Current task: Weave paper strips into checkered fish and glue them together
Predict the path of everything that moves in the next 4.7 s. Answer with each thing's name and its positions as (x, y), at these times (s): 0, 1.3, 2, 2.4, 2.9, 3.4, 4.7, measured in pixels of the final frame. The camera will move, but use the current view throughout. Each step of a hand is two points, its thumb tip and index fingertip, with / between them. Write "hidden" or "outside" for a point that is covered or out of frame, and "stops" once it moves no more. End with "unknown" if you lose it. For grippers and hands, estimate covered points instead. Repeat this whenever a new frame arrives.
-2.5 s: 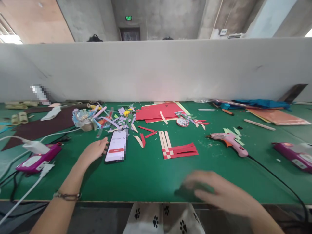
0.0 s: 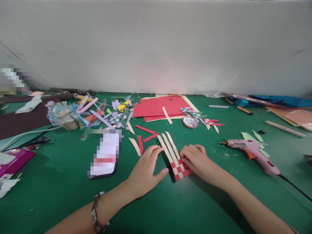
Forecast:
red and cream woven paper strips: (178, 164) (172, 167) (168, 160) (165, 155) (164, 151) (167, 156) (169, 163)
left hand: (166, 168)/(164, 152) (168, 162)/(167, 168) (171, 165)/(169, 174) (165, 154)/(162, 172) (164, 154)/(159, 165) (160, 154)/(151, 167) (169, 160)/(165, 167)
right hand: (184, 156)/(185, 163) (174, 164)/(174, 167) (179, 162)/(177, 163) (185, 156)/(182, 150) (187, 157)/(184, 141) (189, 157)/(188, 158) (166, 150)/(170, 158)

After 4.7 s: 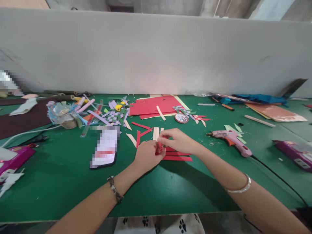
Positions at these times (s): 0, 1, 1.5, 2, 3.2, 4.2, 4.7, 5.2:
red and cream woven paper strips: (162, 150) (150, 147) (149, 149) (149, 152) (167, 159) (161, 155) (158, 153) (158, 153)
pink hot glue gun: (230, 138) (230, 138) (230, 138) (230, 138) (230, 138) (232, 135) (192, 130) (175, 135)
left hand: (163, 149)/(159, 156) (147, 136)/(148, 142) unknown
right hand: (159, 138)/(163, 146) (175, 143)/(167, 123) (158, 156)/(154, 155) (149, 160)/(150, 163) (197, 151)/(197, 160) (238, 144)/(238, 143) (192, 141)/(198, 137) (180, 144)/(182, 139)

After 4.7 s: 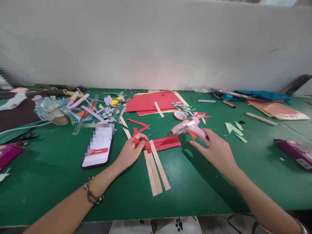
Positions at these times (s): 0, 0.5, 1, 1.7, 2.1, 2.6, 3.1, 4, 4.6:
pink hot glue gun: (191, 128) (173, 132) (172, 133) (177, 133) (184, 132) (194, 131) (200, 131) (232, 134) (231, 136)
left hand: (143, 141)/(146, 143) (144, 141)/(147, 141) (144, 141)/(146, 141) (144, 142)/(147, 141) (145, 143)/(147, 141) (145, 143)/(147, 142) (144, 143)/(147, 141) (150, 148)/(150, 143) (151, 154)/(152, 149)
right hand: (191, 140)/(198, 136) (178, 142)/(181, 137) (180, 142)/(180, 137) (184, 141)/(185, 138) (191, 141)/(192, 139) (201, 140)/(201, 136) (208, 141)/(209, 139) (221, 133)/(228, 127) (162, 152)/(155, 150)

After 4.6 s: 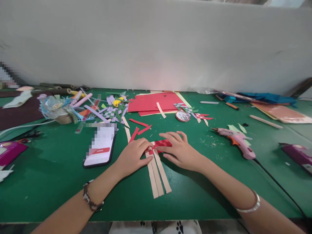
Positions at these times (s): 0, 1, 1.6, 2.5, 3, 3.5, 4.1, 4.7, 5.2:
right hand: (164, 154)/(157, 151) (165, 158)/(162, 148) (168, 158)/(165, 147) (174, 153)/(171, 146) (180, 145)/(173, 142) (180, 145)/(173, 139) (182, 144)/(174, 135) (181, 144)/(175, 137) (182, 144)/(174, 140)

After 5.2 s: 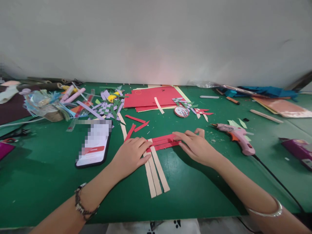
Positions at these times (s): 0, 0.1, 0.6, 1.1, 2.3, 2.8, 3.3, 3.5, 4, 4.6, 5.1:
red and cream woven paper strips: (154, 151) (154, 151) (154, 152) (154, 152) (155, 152) (155, 152) (157, 153) (157, 151) (164, 143) (166, 151) (166, 151)
left hand: (150, 154)/(151, 146) (149, 154)/(152, 146) (150, 154)/(151, 146) (150, 154)/(151, 146) (101, 151)/(91, 126) (133, 148)/(132, 138) (151, 149)/(149, 146) (150, 142)/(150, 144) (157, 141)/(154, 142) (165, 151)/(161, 157) (166, 149)/(156, 158)
right hand: (182, 142)/(173, 137) (184, 139)/(176, 133) (161, 151)/(152, 143) (173, 143)/(165, 137) (184, 136)/(178, 129) (183, 136)/(176, 132) (186, 135)/(179, 134) (189, 134)/(182, 132) (177, 137)/(176, 137) (173, 141)/(172, 144) (172, 140)/(173, 146)

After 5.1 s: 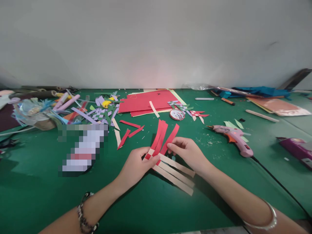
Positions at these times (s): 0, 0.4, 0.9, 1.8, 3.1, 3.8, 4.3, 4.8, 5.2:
red and cream woven paper strips: (160, 156) (160, 156) (156, 163) (155, 163) (156, 160) (155, 160) (152, 157) (154, 150) (153, 147)
left hand: (160, 154)/(150, 164) (161, 157)/(156, 164) (152, 145)/(162, 151) (160, 155)/(161, 155) (162, 156)/(161, 158) (159, 154)/(158, 157) (156, 150)/(155, 151) (156, 156)/(156, 158) (156, 154)/(153, 161)
right hand: (166, 144)/(168, 150) (167, 146)/(168, 150) (166, 152)/(163, 155) (163, 156)/(162, 154) (164, 155)/(164, 158) (185, 135)/(179, 136) (167, 165)/(162, 168) (168, 161)/(171, 167) (168, 164)/(176, 169)

